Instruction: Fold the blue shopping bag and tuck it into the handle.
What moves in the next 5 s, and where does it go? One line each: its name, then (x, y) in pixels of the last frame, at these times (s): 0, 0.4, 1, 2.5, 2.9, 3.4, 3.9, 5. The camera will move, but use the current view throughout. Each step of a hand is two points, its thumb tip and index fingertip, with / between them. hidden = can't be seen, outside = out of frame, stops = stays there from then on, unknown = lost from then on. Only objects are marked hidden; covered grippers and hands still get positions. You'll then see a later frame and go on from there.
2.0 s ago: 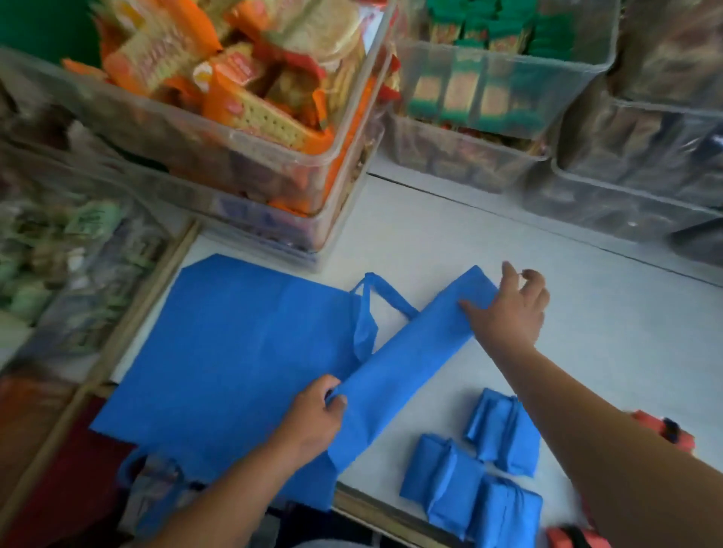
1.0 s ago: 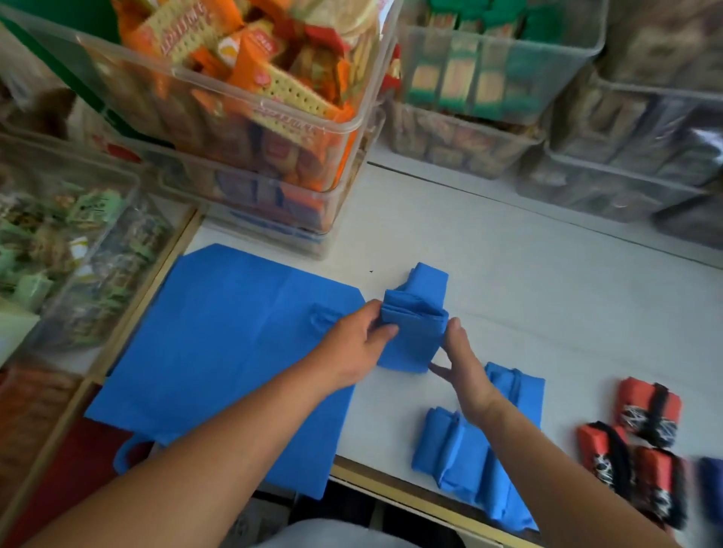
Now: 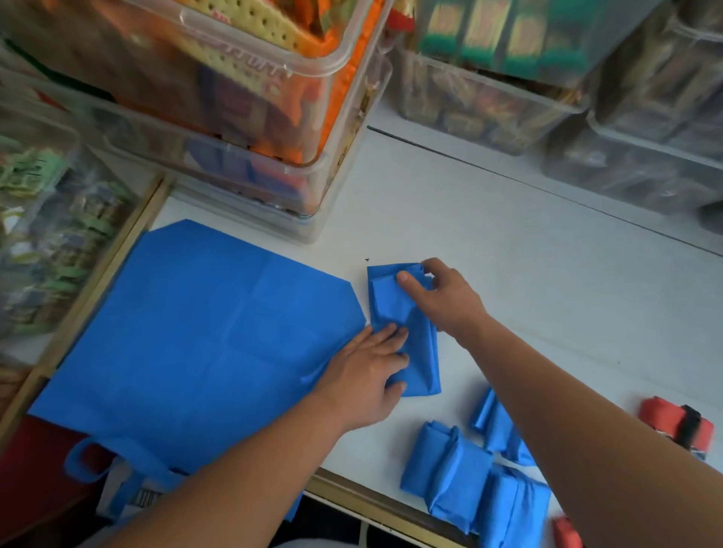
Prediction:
blue fabric shopping bag: (407, 325) (408, 343) (407, 346) (454, 372) (478, 434) (419, 350) (391, 346) (390, 342)
left hand: (398, 380)/(403, 358) (390, 408)/(395, 371) (395, 386)/(386, 380) (435, 350)/(453, 314) (463, 404)/(486, 371) (360, 419)/(349, 365) (314, 352)/(314, 358) (310, 376)/(312, 370)
right hand: (397, 272)/(413, 270) (425, 286)/(415, 279) (422, 331)/(416, 341) (457, 344)/(463, 329) (475, 408)/(486, 382) (425, 319)/(435, 311) (418, 328)/(410, 320) (341, 346)/(374, 308)

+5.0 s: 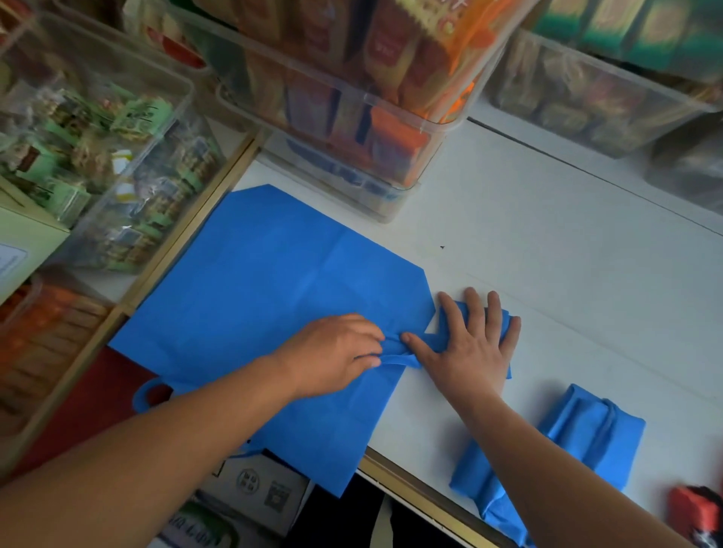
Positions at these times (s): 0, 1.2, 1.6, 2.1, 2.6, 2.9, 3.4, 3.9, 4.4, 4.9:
blue fabric shopping bag: (463, 333) (459, 336) (462, 334) (483, 332) (508, 340) (610, 480) outside outside outside outside
left hand: (378, 355)/(377, 349) (388, 311)/(372, 330) (396, 317)/(385, 329) (408, 312)/(393, 328) (420, 313)/(401, 328) (553, 373)/(523, 383) outside outside outside outside
right hand: (409, 330)/(444, 298) (410, 335)/(438, 300) (430, 335)/(441, 306) (463, 331)/(521, 313) (511, 339)/(517, 323) (641, 529)/(642, 477) outside outside outside outside

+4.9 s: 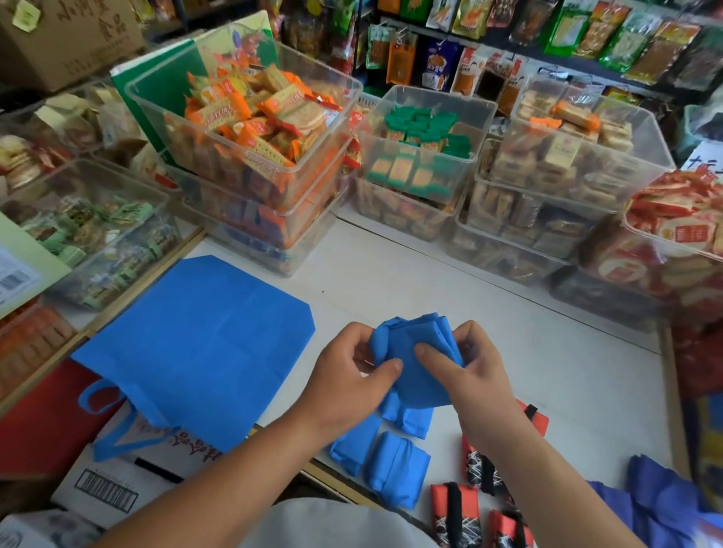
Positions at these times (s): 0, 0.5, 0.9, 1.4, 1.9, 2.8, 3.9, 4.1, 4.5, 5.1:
blue fabric shopping bag: (418, 359) (414, 378) (421, 391) (426, 384) (429, 393) (429, 383) (397, 372) (383, 374) (365, 355) (361, 383)
left hand: (393, 362)/(386, 351) (410, 332)/(397, 345) (410, 356)/(401, 365) (404, 363)/(405, 370) (407, 383)/(406, 384) (399, 357)/(406, 362) (398, 351)/(387, 321) (379, 344)/(372, 333) (363, 348)/(361, 333) (345, 388)/(336, 369)
right hand: (419, 351)/(445, 357) (405, 370)/(430, 367) (409, 394)/(418, 367) (413, 389)/(424, 372) (409, 398)/(419, 382) (424, 382)/(427, 367) (411, 362)/(412, 358) (392, 362)/(384, 359) (414, 375)/(416, 374) (385, 413)/(409, 391)

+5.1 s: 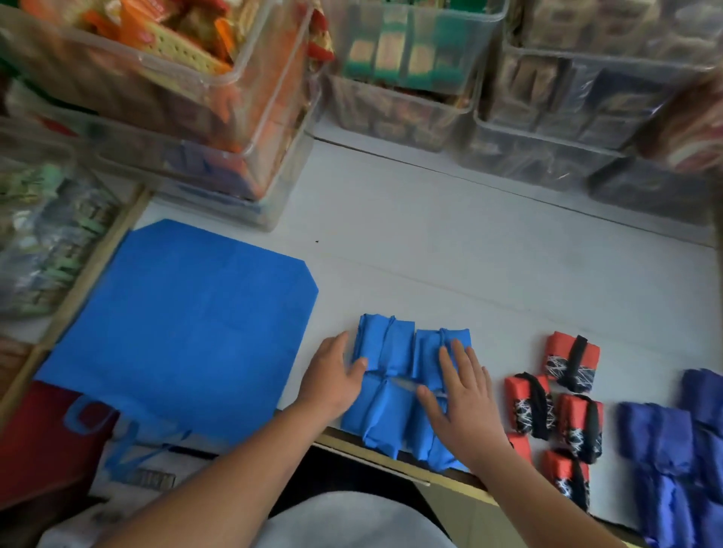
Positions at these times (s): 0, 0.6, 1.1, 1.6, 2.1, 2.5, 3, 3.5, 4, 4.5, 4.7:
blue fabric shopping bag: (186, 328) (203, 323) (207, 321) (274, 266) (384, 315) (400, 323) (392, 323) (386, 303) (406, 269) (398, 268) (394, 272)
left hand: (366, 359)/(351, 334) (255, 438)/(233, 408) (241, 397)/(241, 398) (186, 244)/(189, 227) (390, 277)/(377, 235) (384, 305)/(374, 277) (318, 389)/(330, 326) (299, 337)/(294, 342) (325, 231)/(322, 216) (369, 266)/(371, 254) (359, 271)/(360, 270)
right hand: (421, 385)/(441, 348) (273, 411)/(271, 413) (254, 439)/(257, 395) (268, 243)/(260, 254) (496, 249)/(493, 265) (523, 252)/(521, 256) (369, 352)/(375, 326) (350, 375)/(358, 338) (485, 303)/(485, 311) (476, 257)/(484, 261) (474, 254)/(481, 260)

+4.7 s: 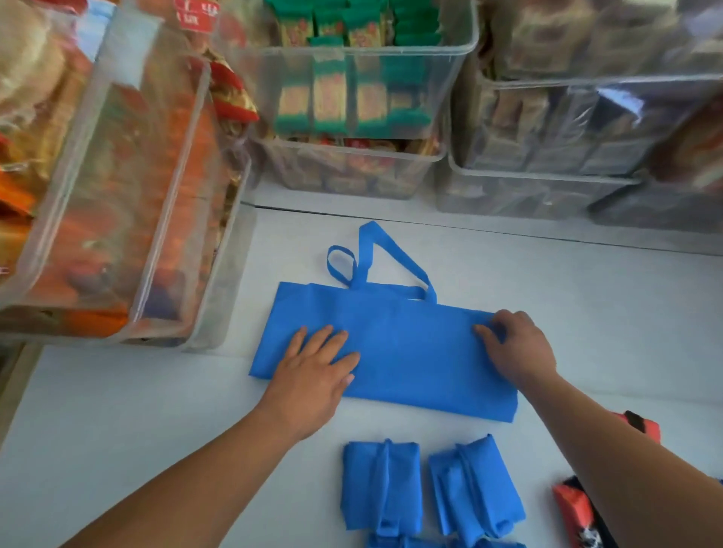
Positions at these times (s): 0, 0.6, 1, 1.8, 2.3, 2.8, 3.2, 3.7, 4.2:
blue fabric shopping bag: (386, 350) (390, 321) (390, 317) (389, 312) (392, 311) (393, 303) (389, 299) (387, 296) (329, 341)
left hand: (344, 381)/(345, 370) (351, 368)/(352, 331) (337, 368)/(349, 348) (313, 309)/(313, 287) (348, 297)/(346, 281) (349, 289)/(343, 263) (329, 303)/(334, 283) (334, 320)/(306, 303) (278, 389)/(286, 357)
right hand: (480, 325)/(491, 331) (420, 346)/(436, 306) (434, 339)/(447, 299) (476, 299)/(483, 299) (488, 299)/(494, 283) (453, 299)/(452, 263) (385, 300)/(409, 267) (383, 304)/(392, 286) (306, 365)/(316, 351)

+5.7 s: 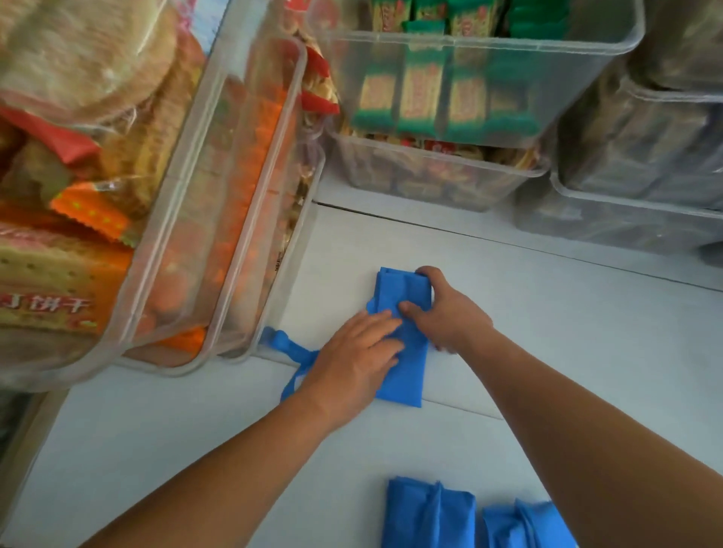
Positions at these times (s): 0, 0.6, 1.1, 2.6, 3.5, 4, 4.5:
blue fabric shopping bag: (401, 337) (401, 322) (405, 322) outside outside (281, 533) (301, 495)
left hand: (393, 359)/(398, 337) (403, 350)/(391, 353) (409, 296)/(393, 282) outside outside outside (206, 503)/(201, 514)
right hand: (403, 299)/(415, 277) (410, 290)/(414, 284) (413, 292)/(411, 291) outside outside/(297, 494) (295, 524)/(295, 463) (257, 511)/(300, 441)

